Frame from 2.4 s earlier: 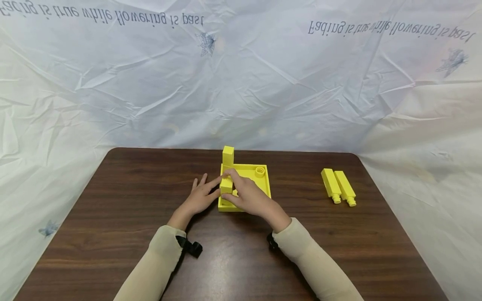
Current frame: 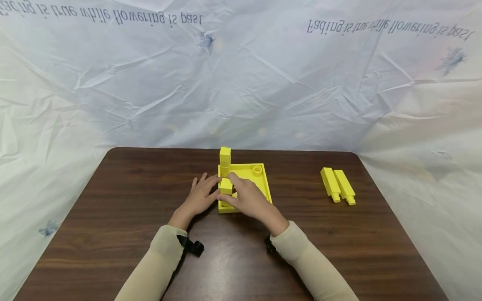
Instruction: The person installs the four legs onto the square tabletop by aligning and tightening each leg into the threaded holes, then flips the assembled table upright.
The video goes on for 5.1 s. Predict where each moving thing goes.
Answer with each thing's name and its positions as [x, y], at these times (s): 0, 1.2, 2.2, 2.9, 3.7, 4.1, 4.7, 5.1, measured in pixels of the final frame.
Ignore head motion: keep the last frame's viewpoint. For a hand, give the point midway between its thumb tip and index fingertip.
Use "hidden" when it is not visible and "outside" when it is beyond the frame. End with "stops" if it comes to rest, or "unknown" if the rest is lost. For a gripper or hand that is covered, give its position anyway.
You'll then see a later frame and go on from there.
yellow table leg: [330, 184] [330, 184] [330, 184] [330, 184] [319, 189] [316, 195] [317, 197] [312, 195]
right hand: [222, 194] [261, 169] [303, 162] [316, 173] [314, 179] [311, 185] [310, 188] [305, 187]

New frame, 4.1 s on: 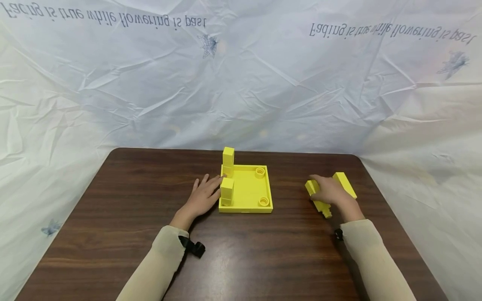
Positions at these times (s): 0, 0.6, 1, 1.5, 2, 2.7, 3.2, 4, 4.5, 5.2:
yellow table leg: [318, 197] [318, 199] [314, 197] [307, 185] [300, 178] [294, 171] [285, 166] [271, 157] [266, 156] [263, 162]
right hand: [313, 187] [312, 190] [306, 189] [299, 178] [292, 170] [287, 162] [280, 156] [268, 149] [266, 148] [262, 155]

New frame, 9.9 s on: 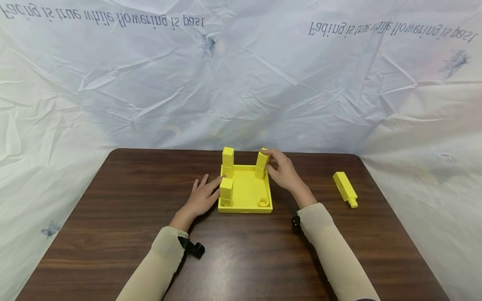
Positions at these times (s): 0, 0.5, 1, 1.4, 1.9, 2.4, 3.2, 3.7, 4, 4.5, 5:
right hand: [265, 159] [263, 159] [264, 158] [261, 156] [260, 154] [263, 162] [278, 155] [290, 160] [297, 163] [310, 164] [320, 170]

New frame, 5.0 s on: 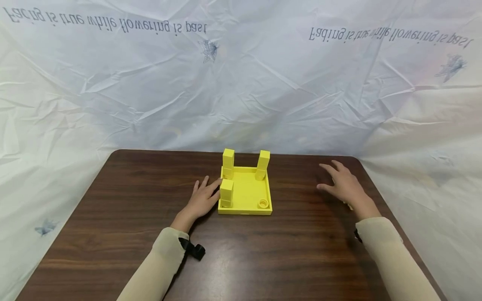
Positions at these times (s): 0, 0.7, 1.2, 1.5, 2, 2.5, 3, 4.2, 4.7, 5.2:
yellow table leg: hidden [342, 193] [336, 199] [335, 200] [330, 199] [327, 198] [321, 197] [298, 191] [286, 190] [274, 191]
right hand: [322, 177] [327, 184] [325, 188] [324, 190] [320, 188] [316, 188] [310, 187] [288, 181] [278, 182] [269, 185]

